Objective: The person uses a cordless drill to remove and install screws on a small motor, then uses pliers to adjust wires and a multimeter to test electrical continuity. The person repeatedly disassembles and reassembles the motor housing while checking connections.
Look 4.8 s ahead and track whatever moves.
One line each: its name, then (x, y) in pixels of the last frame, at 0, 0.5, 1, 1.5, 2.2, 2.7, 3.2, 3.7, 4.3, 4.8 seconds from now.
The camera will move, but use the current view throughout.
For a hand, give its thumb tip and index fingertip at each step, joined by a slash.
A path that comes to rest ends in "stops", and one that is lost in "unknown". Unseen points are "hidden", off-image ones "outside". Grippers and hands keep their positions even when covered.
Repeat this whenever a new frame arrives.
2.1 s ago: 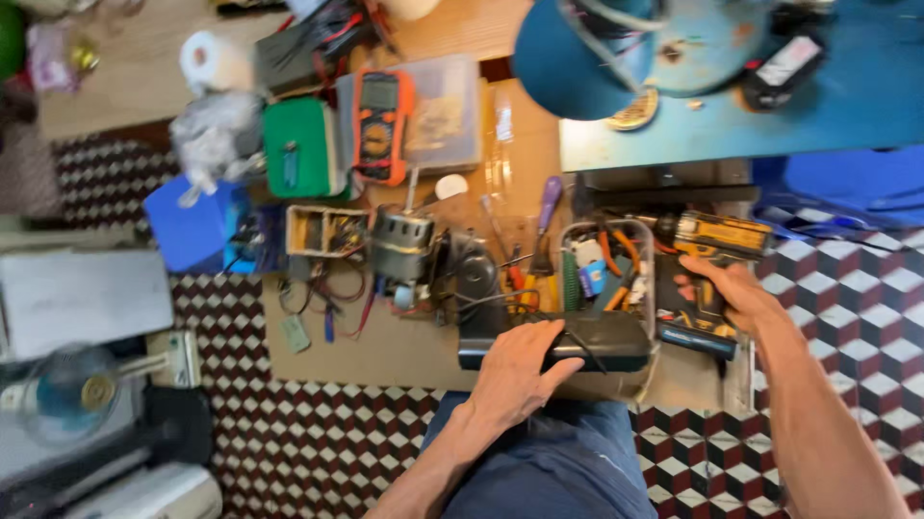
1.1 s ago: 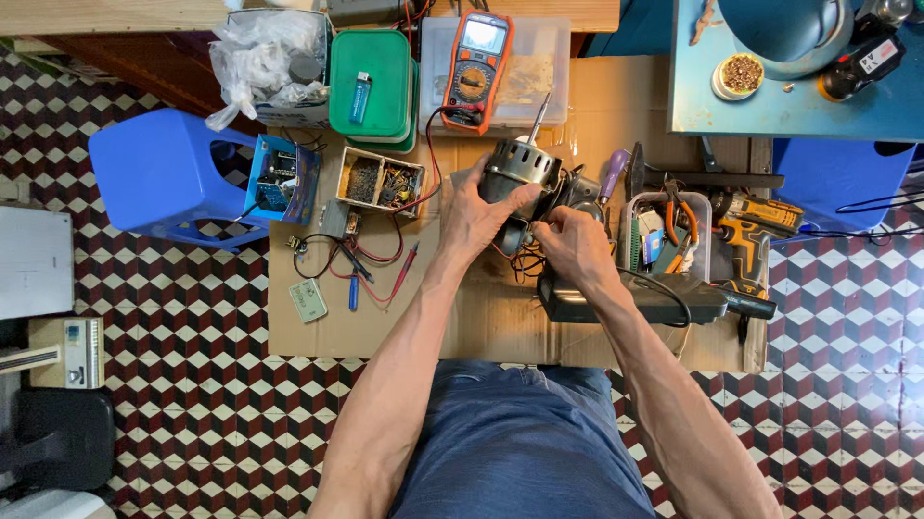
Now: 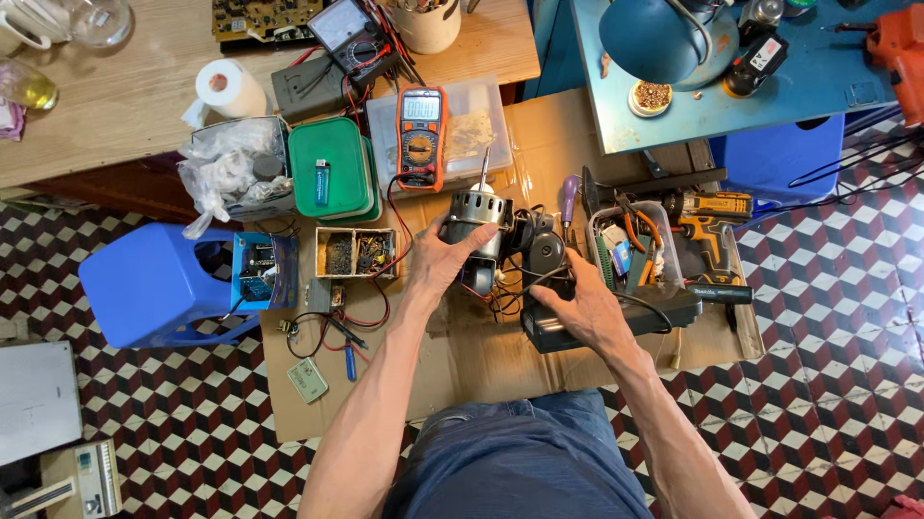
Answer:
fan motor with attached black stand: (543, 255) (543, 246) (540, 246) (539, 208) (538, 204) (540, 203) (540, 208) stops
left hand: (490, 234)/(460, 214) (495, 219)/(460, 208) (487, 222)/(460, 207) (483, 226)/(441, 211) (483, 214)/(454, 220) (483, 225)/(453, 228) (462, 247)/(424, 226) (442, 247)/(436, 236) stops
right hand: (537, 292)/(566, 248) (536, 290)/(568, 228) (537, 284)/(572, 221) (557, 241)/(559, 169) (560, 228)/(556, 175) (564, 237)/(565, 177) (557, 306)/(568, 265) (535, 361)/(546, 322) (528, 373)/(536, 335) (526, 379)/(535, 342)

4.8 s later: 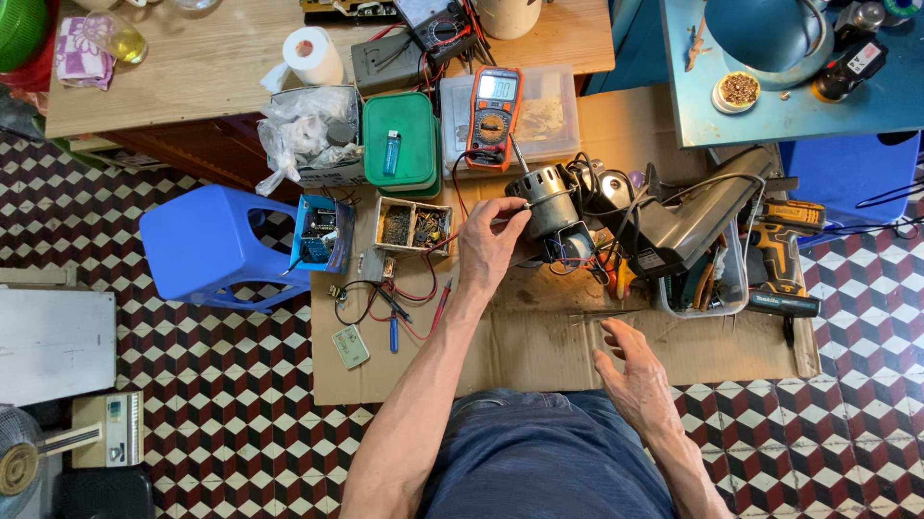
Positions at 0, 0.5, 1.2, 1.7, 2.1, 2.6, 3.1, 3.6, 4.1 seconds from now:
left hand: (527, 215)/(521, 203) (525, 215)/(522, 205) (526, 217)/(520, 209) (540, 254)/(543, 258) (551, 255)/(554, 251) (606, 237)/(599, 218) (541, 163)/(533, 164) (601, 144)/(545, 150) (598, 146)/(559, 150)
right hand: (598, 354)/(607, 319) (595, 358)/(603, 323) (590, 359)/(597, 326) (591, 302)/(582, 290) (586, 284)/(580, 269) (650, 313)/(626, 318) (814, 271)/(824, 263) (773, 230)/(781, 227) (802, 227)/(817, 227)

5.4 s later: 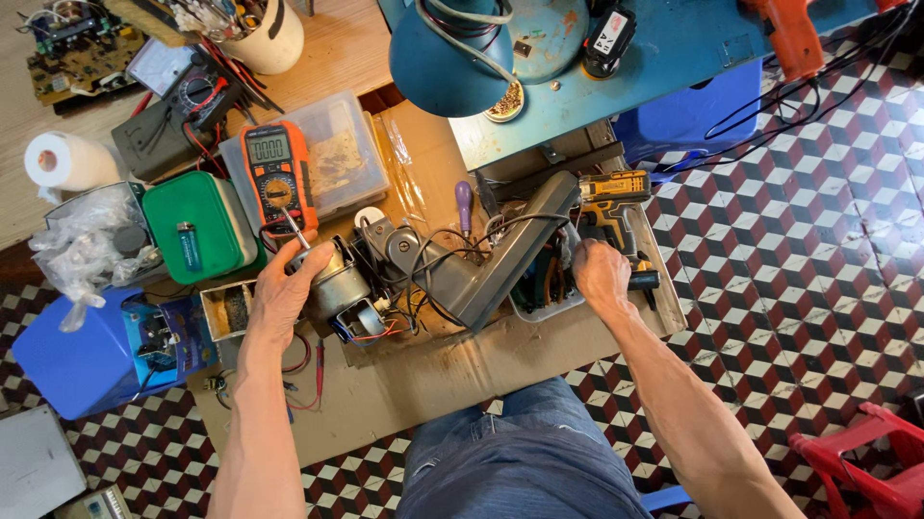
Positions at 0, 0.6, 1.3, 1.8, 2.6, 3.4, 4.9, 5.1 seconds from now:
fan motor with attached black stand: (406, 252) (398, 249) (365, 280) (360, 277) (351, 272) (368, 278) (412, 278) (412, 278)
flat brown rectangular block: hidden hidden hidden hidden (316, 308) (265, 403) (274, 404) (274, 404)
left hand: (326, 251)/(315, 231) (311, 264)/(314, 254) (255, 291)/(291, 281) (233, 286)/(270, 265) (255, 296)/(278, 281) (182, 445)/(205, 426) (452, 193)/(434, 185) (467, 197)/(445, 191)
right hand: (581, 246)/(580, 248) (537, 266)/(506, 257) (453, 315)/(454, 303) (425, 320)/(476, 295) (312, 299)/(329, 261) (329, 320)/(351, 275) (622, 256)/(636, 251) (623, 236)/(636, 232)

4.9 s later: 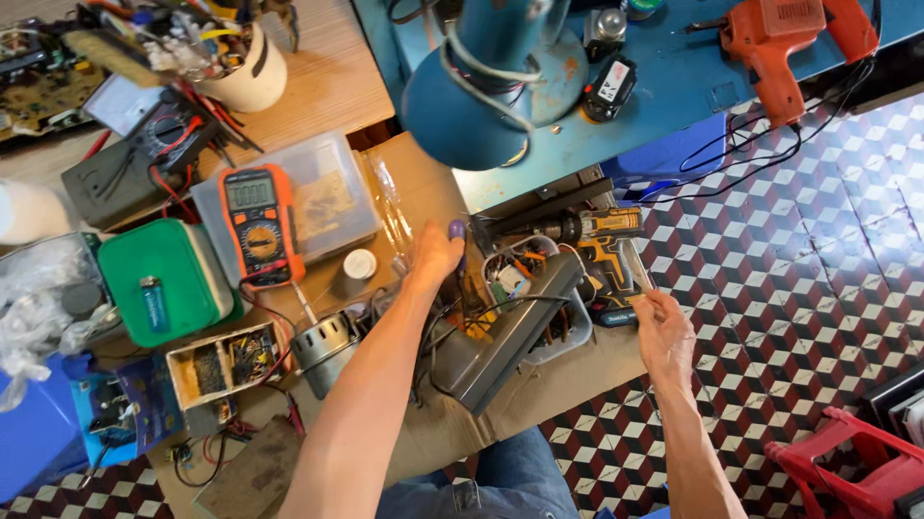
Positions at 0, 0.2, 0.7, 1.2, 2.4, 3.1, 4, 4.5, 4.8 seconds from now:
yellow and black cordless drill: (602, 238) (602, 238) (613, 235) (701, 270) (696, 496) outside outside outside outside
orange-handled long-nose pliers: hidden hidden hidden hidden (571, 322) outside outside hidden hidden
purple-handled screwdriver: (458, 241) (458, 239) (434, 229) stops
left hand: (458, 236)/(437, 227) (471, 237)/(446, 231) (430, 210)/(398, 192) (450, 257)/(443, 258) (588, 332)/(581, 338) outside outside (252, 394)/(253, 381) (256, 397)/(256, 391)
right hand: (641, 299)/(651, 292) (636, 276)/(645, 270) (607, 266)/(627, 256) (667, 297)/(699, 283) (655, 501)/(655, 499) outside outside outside outside

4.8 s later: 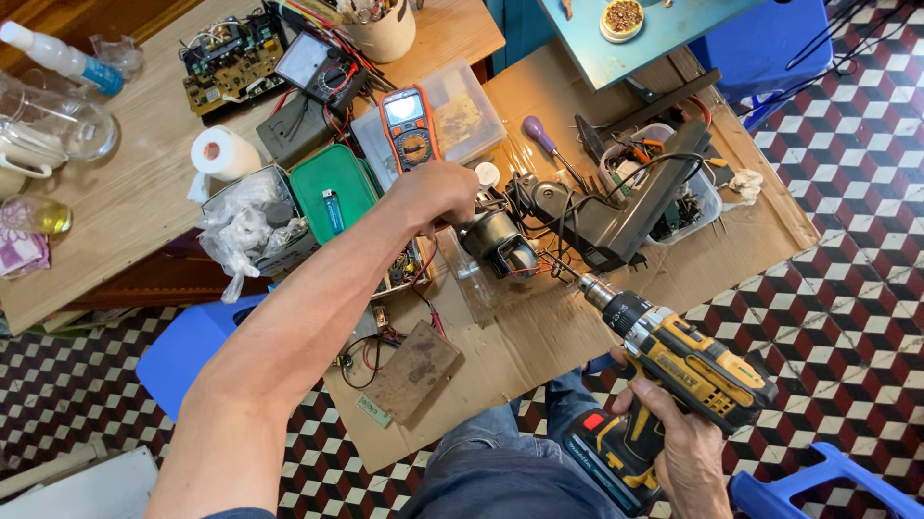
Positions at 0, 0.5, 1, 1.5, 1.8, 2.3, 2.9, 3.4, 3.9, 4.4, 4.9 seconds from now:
yellow and black cordless drill: (676, 378) (638, 349) (627, 341) (606, 326) (597, 323) (596, 321) (595, 320) (592, 321) (594, 320) stops
left hand: (449, 216)/(446, 216) (465, 216)/(463, 217) (468, 214)/(459, 216) (472, 216)/(463, 221) (473, 220)/(465, 226) (474, 216)/(462, 222) (473, 215)/(461, 222) (472, 219)/(468, 215) (478, 213)/(484, 205) (479, 215)/(495, 203) (466, 213)/(473, 204)
right hand: (638, 384)/(637, 359) (613, 350)/(614, 328) (602, 340)/(606, 315) (583, 321)/(585, 306) (576, 318)/(577, 304) (576, 318)/(575, 305) (575, 318)/(576, 305) (577, 314)/(571, 307) (576, 313)/(571, 307) (579, 311)/(569, 307) (584, 309)/(572, 305)

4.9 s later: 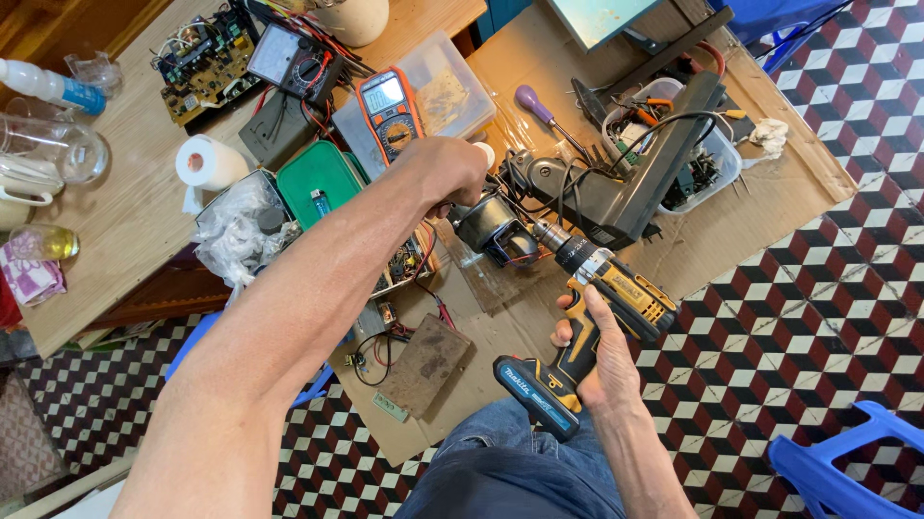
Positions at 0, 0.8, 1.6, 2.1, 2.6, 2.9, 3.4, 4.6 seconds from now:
yellow and black cordless drill: (611, 304) (612, 305) (660, 321) (689, 369) (703, 361) (722, 338) (770, 320) (782, 303)
orange-handled long-nose pliers: hidden hidden (437, 303) (461, 308) (478, 319) stops
left hand: (454, 198)/(463, 187) (451, 199)/(451, 197) (438, 314)/(434, 331) (464, 312)/(466, 316) (474, 298)/(461, 285) (475, 220)/(468, 206) (509, 186)/(492, 177) (501, 182)/(492, 175)
right hand: (591, 293)/(580, 288) (594, 294)/(583, 289) (638, 319)/(626, 301) (666, 365)/(651, 347) (685, 359)/(672, 341) (701, 340)/(681, 324) (745, 321)/(722, 305) (750, 307)/(730, 288)

